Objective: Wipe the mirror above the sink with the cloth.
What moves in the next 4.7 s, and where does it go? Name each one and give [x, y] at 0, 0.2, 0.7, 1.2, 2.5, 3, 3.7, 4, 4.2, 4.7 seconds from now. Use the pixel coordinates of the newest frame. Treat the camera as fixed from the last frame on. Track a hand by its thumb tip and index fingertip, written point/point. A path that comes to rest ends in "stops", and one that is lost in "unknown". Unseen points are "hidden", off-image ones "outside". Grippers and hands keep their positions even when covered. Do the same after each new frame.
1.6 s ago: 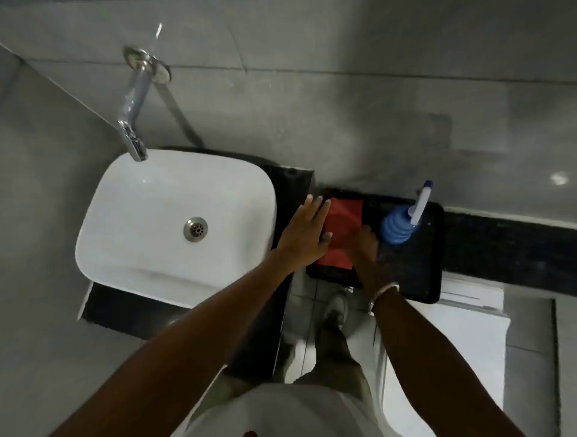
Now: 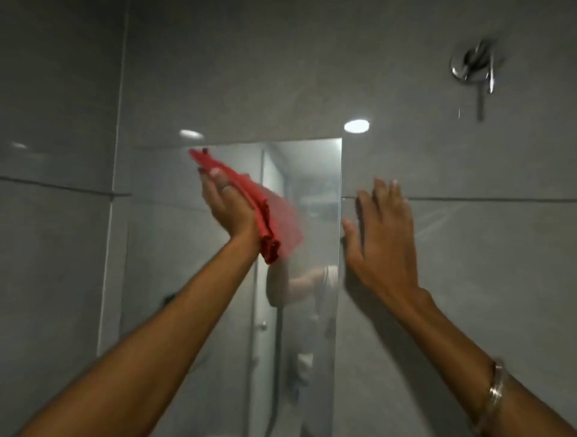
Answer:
red cloth: [243, 198] [269, 164] [295, 202] [295, 205] outside [312, 216] [231, 194] [162, 197] [147, 213] [153, 341]
left hand: [230, 161]/[217, 153] [278, 131]/[254, 109] [330, 211]/[346, 177] [331, 214]/[346, 176] outside/[319, 428] [340, 194]/[314, 158] [251, 176]/[232, 143] [166, 170]/[148, 149] [151, 186]/[129, 168] [162, 327]/[144, 297]
right hand: [348, 220]/[363, 191] [367, 210]/[387, 173] [376, 211]/[397, 172] [371, 228]/[386, 191] [353, 386]/[360, 344] [355, 225]/[365, 187] [268, 187]/[272, 151] [221, 202]/[224, 170] [211, 217]/[214, 181] [191, 346]/[191, 302]

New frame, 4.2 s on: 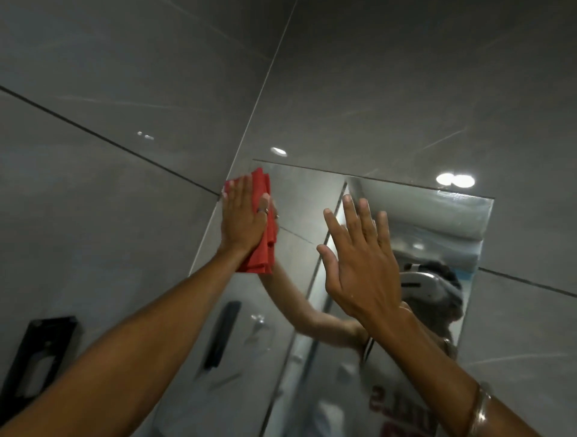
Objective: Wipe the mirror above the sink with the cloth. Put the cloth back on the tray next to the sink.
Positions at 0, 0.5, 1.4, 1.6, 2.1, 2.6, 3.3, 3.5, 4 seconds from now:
red cloth: [252, 221] [221, 350] outside outside [345, 357] [410, 222] outside outside outside
left hand: [263, 196]/[248, 174] [232, 338]/[224, 301] outside outside [380, 372]/[396, 326] [444, 197]/[412, 162] outside outside outside
right hand: [323, 245]/[333, 208] [267, 378]/[276, 327] outside/[412, 417] outside/[433, 416] [448, 379]/[448, 331] [493, 320]/[514, 273] outside/[527, 413] outside outside

